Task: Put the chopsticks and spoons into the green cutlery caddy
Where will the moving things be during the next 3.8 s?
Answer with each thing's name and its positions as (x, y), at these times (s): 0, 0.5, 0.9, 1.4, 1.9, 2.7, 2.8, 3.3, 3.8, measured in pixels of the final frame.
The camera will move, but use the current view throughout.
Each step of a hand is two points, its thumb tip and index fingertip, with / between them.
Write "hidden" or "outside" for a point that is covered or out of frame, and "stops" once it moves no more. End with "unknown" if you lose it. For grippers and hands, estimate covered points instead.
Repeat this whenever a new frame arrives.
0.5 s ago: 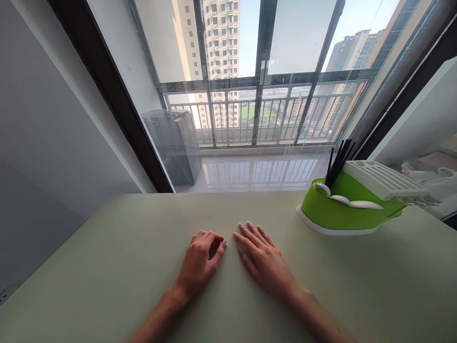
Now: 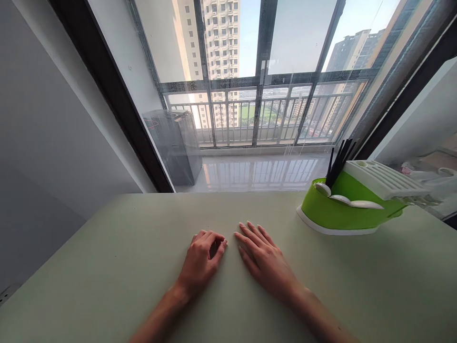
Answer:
green and white cutlery caddy: (352, 201) (352, 201) (352, 201) (352, 201) (350, 202) (339, 204) (336, 205) (323, 209) (314, 210)
right hand: (244, 251)/(234, 235) (258, 236)/(250, 225) (305, 205)/(300, 191) (348, 190)/(377, 168) (350, 194)/(369, 179) (341, 197)/(359, 182) (342, 197)/(357, 183) (342, 202)/(344, 189) (324, 204)/(331, 187)

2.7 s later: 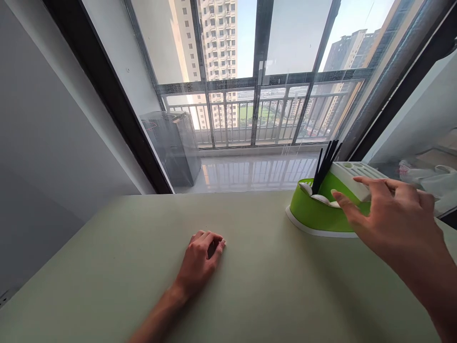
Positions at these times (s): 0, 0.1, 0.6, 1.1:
green and white cutlery caddy: (337, 203) (334, 204) (321, 208) (312, 209)
right hand: (339, 196)/(356, 180) (339, 196)/(354, 181) (339, 201)/(341, 188) (321, 203)/(328, 186)

